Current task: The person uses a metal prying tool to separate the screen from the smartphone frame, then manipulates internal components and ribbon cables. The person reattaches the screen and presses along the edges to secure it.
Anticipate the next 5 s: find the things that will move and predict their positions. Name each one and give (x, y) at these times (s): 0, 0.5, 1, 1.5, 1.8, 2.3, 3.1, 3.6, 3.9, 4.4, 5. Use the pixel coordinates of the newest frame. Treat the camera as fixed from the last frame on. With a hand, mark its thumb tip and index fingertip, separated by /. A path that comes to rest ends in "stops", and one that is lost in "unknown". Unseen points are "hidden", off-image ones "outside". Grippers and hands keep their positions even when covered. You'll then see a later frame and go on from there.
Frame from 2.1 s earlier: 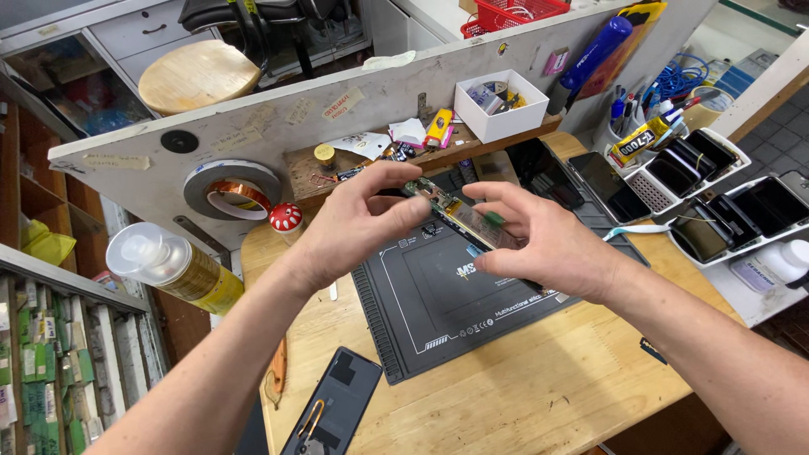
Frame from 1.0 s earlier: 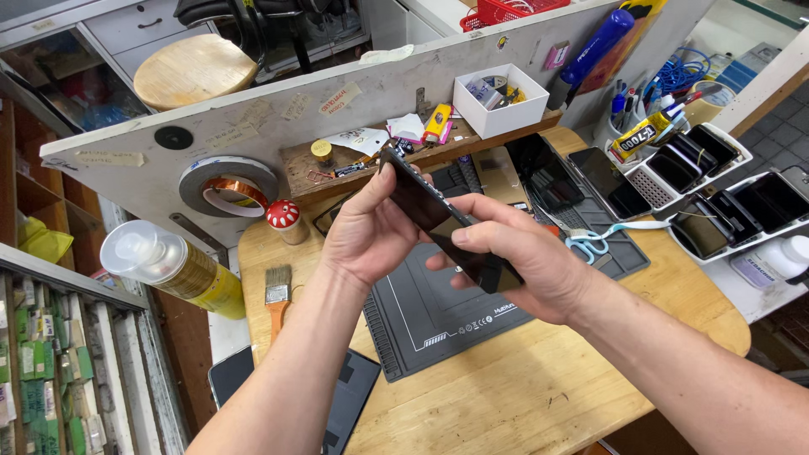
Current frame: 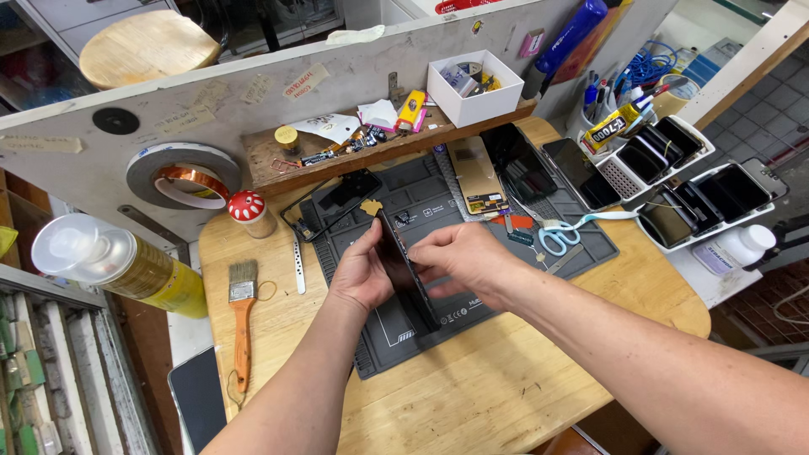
left hand: (375, 219)/(390, 222) (386, 222)/(397, 229) (391, 222)/(404, 227) stops

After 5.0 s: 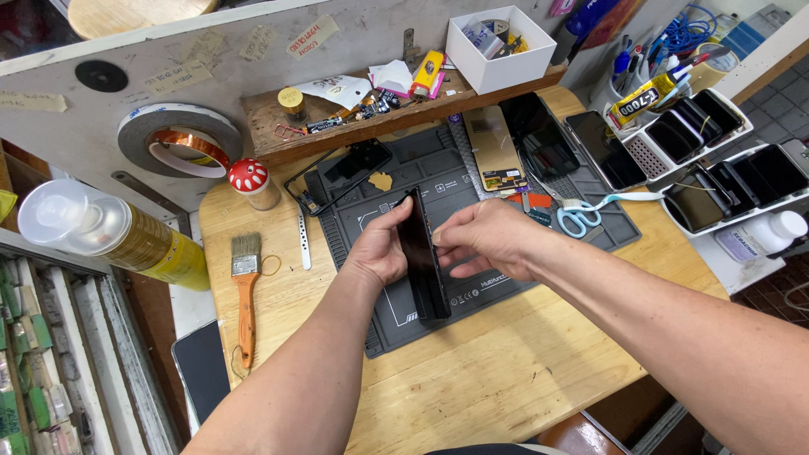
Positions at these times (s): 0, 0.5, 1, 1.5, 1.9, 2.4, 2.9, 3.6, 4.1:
opened smartphone with exposed battery: (423, 255) (422, 255) (426, 255) (426, 254) (426, 255) (426, 255) (437, 230) (405, 234) (407, 233)
left hand: (407, 200)/(419, 206) (408, 198)/(418, 203) (409, 199)/(423, 205) (408, 199)/(424, 207) (408, 200)/(421, 207) (409, 200)/(420, 204) (401, 175)/(425, 181) (407, 235)/(400, 191) (415, 235)/(424, 225)
right hand: (436, 238)/(436, 244) (436, 237)/(435, 242) (438, 238)/(437, 242) (439, 238)/(437, 242) (438, 238)/(437, 243) (439, 239)/(437, 242) (444, 264)/(430, 241) (475, 245)/(473, 238) (470, 249)/(471, 252)

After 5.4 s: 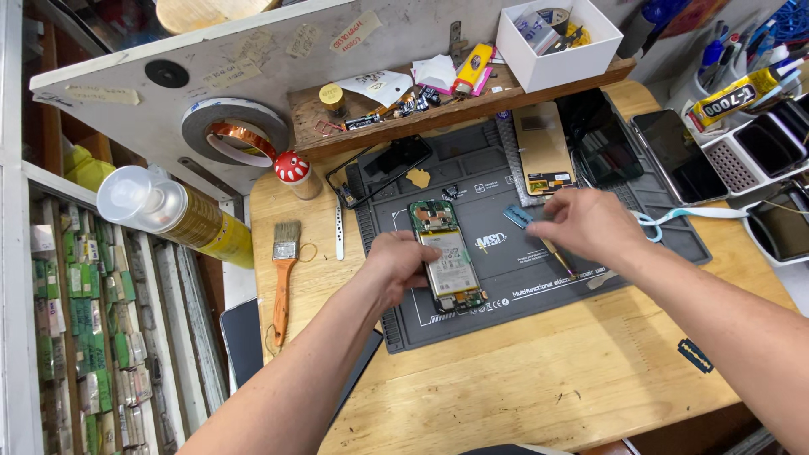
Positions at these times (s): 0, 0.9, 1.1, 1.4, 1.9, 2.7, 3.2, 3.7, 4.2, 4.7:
opened smartphone with exposed battery: (446, 255) (433, 240) stops
replacement screen panel with gold backing: (544, 148) (543, 169) (491, 202) (499, 216) (495, 215) (484, 223) stops
left hand: (436, 251)/(434, 246) (476, 195)/(473, 206) (501, 188)/(506, 199) (482, 208)/(488, 210) (467, 266)/(472, 258) (451, 271)/(451, 271) (442, 294)/(452, 283) (436, 303)/(462, 280) (445, 300)/(464, 281) (442, 294)/(461, 275)
right hand: (533, 233)/(551, 217) (553, 183)/(562, 185) (505, 244)/(518, 230) (525, 235)/(518, 233) (518, 232)/(511, 232) (504, 236)/(500, 235) stops

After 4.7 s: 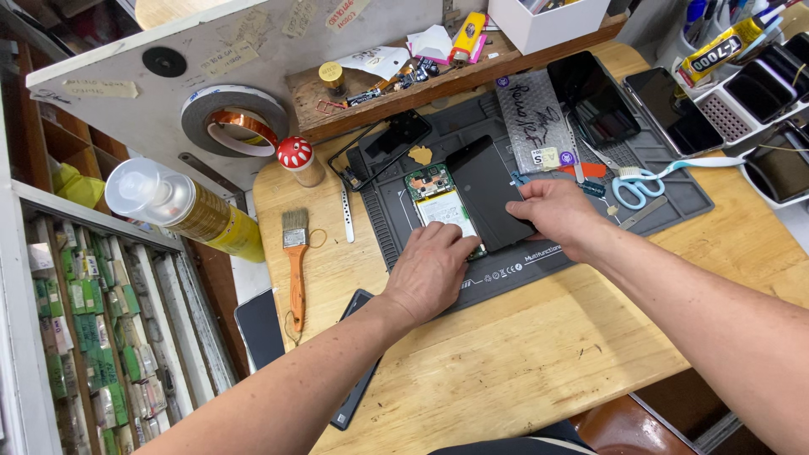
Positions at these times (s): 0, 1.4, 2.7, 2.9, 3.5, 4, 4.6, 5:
replacement screen panel with gold backing: (489, 195) (490, 199) (484, 200) (468, 173) stops
left hand: (459, 265)/(476, 244) (458, 273)/(474, 255) (415, 211)/(423, 215) (418, 216)/(427, 218) (411, 215)/(406, 216) (419, 217)/(407, 216) stops
right hand: (508, 205)/(504, 206) (507, 209)/(505, 211) (492, 216)/(500, 200) (466, 230)/(467, 205) (435, 248)/(428, 186) (448, 249)/(432, 192) stops

